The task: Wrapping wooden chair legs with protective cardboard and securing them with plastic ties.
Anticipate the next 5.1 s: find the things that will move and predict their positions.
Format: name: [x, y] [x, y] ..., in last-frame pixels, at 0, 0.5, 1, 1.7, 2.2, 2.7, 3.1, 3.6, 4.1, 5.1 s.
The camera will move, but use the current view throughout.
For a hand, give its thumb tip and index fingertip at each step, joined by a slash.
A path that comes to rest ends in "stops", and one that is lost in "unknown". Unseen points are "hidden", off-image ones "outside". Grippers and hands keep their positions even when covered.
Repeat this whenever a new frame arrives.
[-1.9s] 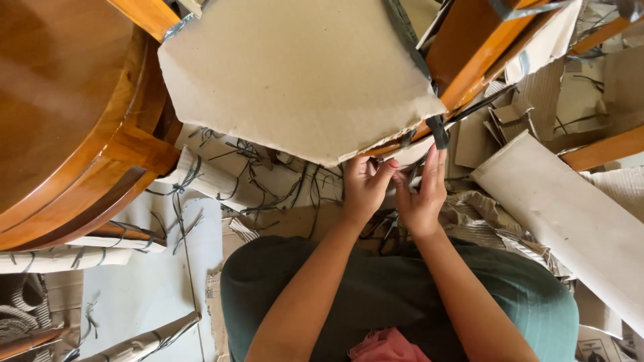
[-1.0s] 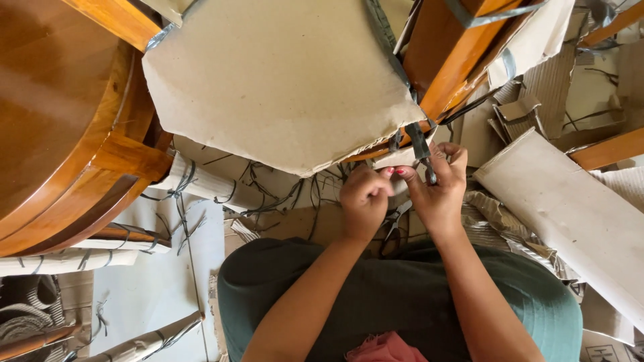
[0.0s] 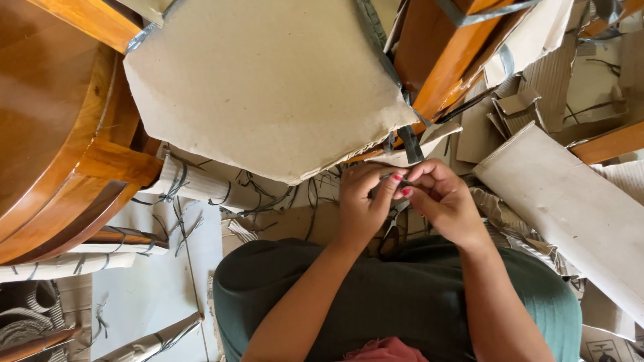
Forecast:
small corrugated cardboard sheet: [415, 156] [410, 164] [410, 174] [406, 172] [412, 171] [412, 170] [411, 167] [412, 166] [411, 165] [407, 170]
dark gray plastic tie: [404, 183] [423, 179] [458, 170] [425, 184] [431, 180] [425, 183] [417, 185] [414, 187] [411, 182] [455, 180]
left hand: [399, 172]/[409, 169] [392, 175]/[394, 169] [405, 195]/[406, 189] [411, 201]/[416, 208] [414, 198]/[417, 200] [408, 188]/[410, 187] [407, 190]/[409, 187] [409, 189]/[409, 184] [391, 181]/[391, 180] [382, 225]/[372, 241]
right hand: [405, 192]/[409, 179] [455, 188]/[450, 180] [464, 186]/[463, 184] [422, 199]/[418, 196] [423, 191]/[423, 190] [420, 201]/[426, 204] [417, 201]/[419, 201] [415, 196]/[412, 191] [437, 175]/[431, 175] [465, 187]/[465, 181]

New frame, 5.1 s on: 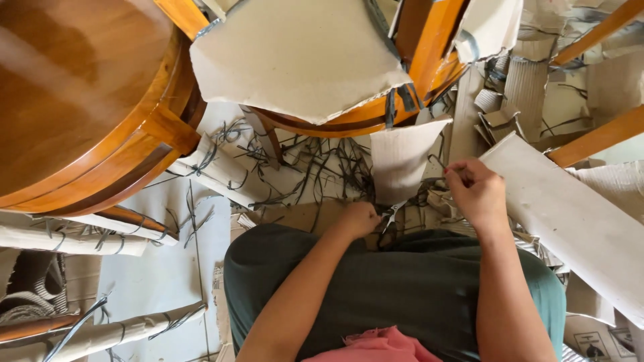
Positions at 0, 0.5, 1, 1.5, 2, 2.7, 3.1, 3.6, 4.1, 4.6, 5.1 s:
dark gray plastic tie: [443, 169] [396, 178] [414, 181] [463, 137] [436, 167] [403, 164] [371, 154] [362, 148] [409, 153] [415, 146] [397, 166]
left hand: [379, 217]/[370, 231] [399, 189]/[401, 183] [380, 173]/[391, 178] [374, 168]/[377, 168] [385, 166]/[381, 164] [375, 159]/[383, 163] [379, 148]/[371, 134] [367, 145]/[375, 145] [398, 144]/[407, 139] [403, 147]/[416, 137] [404, 159]/[418, 152]
right hand: [451, 175]/[450, 169] [390, 207]/[381, 191] [443, 182]/[434, 190] [493, 151]/[491, 151] [447, 149]/[450, 147] [378, 149]/[406, 122] [368, 144]/[388, 132] [381, 142]/[407, 137] [383, 171]/[411, 153] [404, 176]/[399, 175] [392, 181]/[387, 176]

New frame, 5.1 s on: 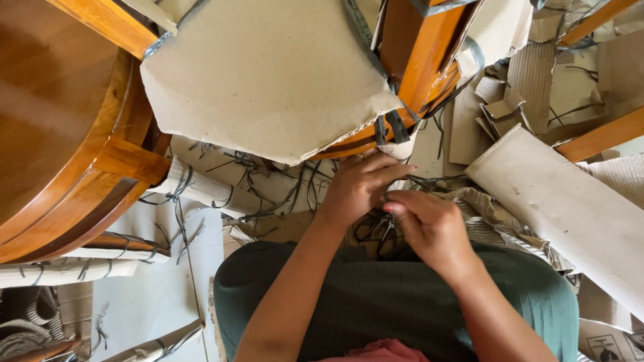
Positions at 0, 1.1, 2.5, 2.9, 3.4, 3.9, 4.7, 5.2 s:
dark gray plastic tie: [394, 185] [400, 161] [413, 170] [406, 164] [398, 182] [411, 188] [404, 167] [400, 157]
left hand: [401, 175]/[417, 168] [406, 170]/[394, 176] [399, 171]/[400, 168] [399, 171]/[413, 176] [401, 193]/[404, 201] [393, 186]/[410, 180] [398, 164]/[404, 171] [395, 176]/[385, 154]
right hand: [388, 203]/[383, 197] [396, 185]/[396, 188] [390, 230]/[396, 222] [405, 162]/[410, 152] [398, 175]/[394, 176] [395, 176]/[397, 182] [404, 170]/[399, 174] [408, 165]/[397, 165]

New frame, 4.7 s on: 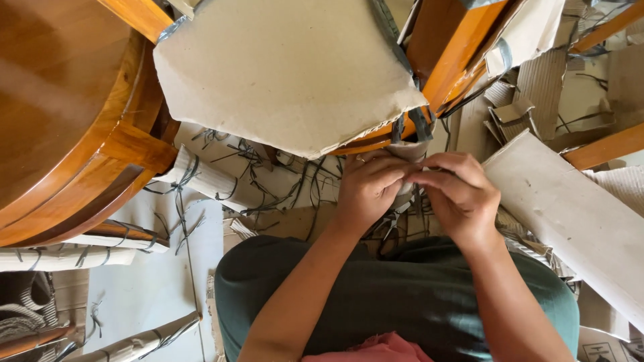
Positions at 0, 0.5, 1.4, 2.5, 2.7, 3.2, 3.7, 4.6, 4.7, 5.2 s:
dark gray plastic tie: [415, 169] [411, 158] [403, 175] [403, 158] [399, 154] [399, 159] [418, 161] [405, 156] stops
left hand: [408, 166]/[414, 173] [404, 177]/[396, 155] [401, 176]/[401, 175] [376, 158]/[368, 164] [363, 151]/[367, 157] [398, 165]/[395, 163] [408, 160]/[411, 156] [399, 158]/[397, 153] stops
right hand: [414, 172]/[410, 176] [418, 167]/[408, 167] [413, 177]/[406, 177] [431, 158]/[425, 172] [423, 151]/[422, 166] [420, 153]/[418, 165] [426, 179]/[428, 189] [415, 163]/[407, 164] [417, 161]/[409, 163] [421, 162]/[409, 161]

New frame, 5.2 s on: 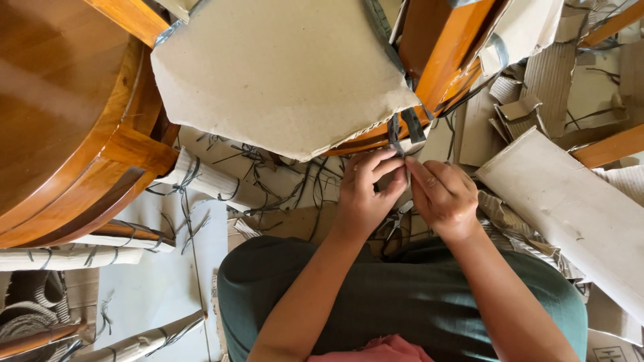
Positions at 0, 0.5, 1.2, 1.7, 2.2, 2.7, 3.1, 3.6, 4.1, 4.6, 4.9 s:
dark gray plastic tie: hidden hidden hidden hidden hidden hidden [389, 224] [401, 213] [395, 211] [396, 209] [395, 201]
left hand: [398, 163]/[396, 154] [400, 165]/[396, 163] [408, 164]/[372, 144] [394, 174]/[369, 160] [379, 159]/[364, 164] [365, 235]/[369, 225] [368, 243]/[367, 245] [396, 229]/[397, 225] [369, 206]/[374, 205] [403, 220]/[396, 213] [371, 190]/[375, 190]
right hand: [422, 163]/[409, 162] [421, 161]/[411, 162] [408, 169]/[408, 168] [405, 168]/[408, 166] [422, 154]/[424, 155] [413, 239]/[415, 235] [398, 224]/[392, 219] [418, 207]/[412, 206] [418, 220]/[417, 217] [407, 223]/[403, 222] [417, 210]/[411, 210]

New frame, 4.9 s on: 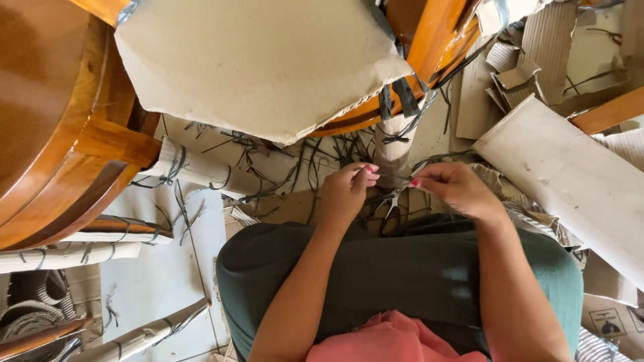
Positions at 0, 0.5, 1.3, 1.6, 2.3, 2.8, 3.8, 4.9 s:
dark gray plastic tie: [394, 178] [431, 167] [391, 128] [390, 157] [395, 187] [395, 182] [390, 172] [387, 164]
left hand: [369, 168]/[373, 168] [367, 180]/[369, 167] [358, 139]/[355, 124] [351, 167]/[359, 165] [390, 181]/[393, 180] [388, 178]/[402, 169] [380, 164]/[374, 155] [375, 165]/[369, 167]
right hand: [417, 186]/[410, 186] [498, 172]/[491, 169] [425, 120]/[417, 115] [420, 140]/[415, 137] [403, 197]/[401, 197] [395, 187]/[401, 175] [401, 181]/[393, 181] [415, 152]/[416, 155]

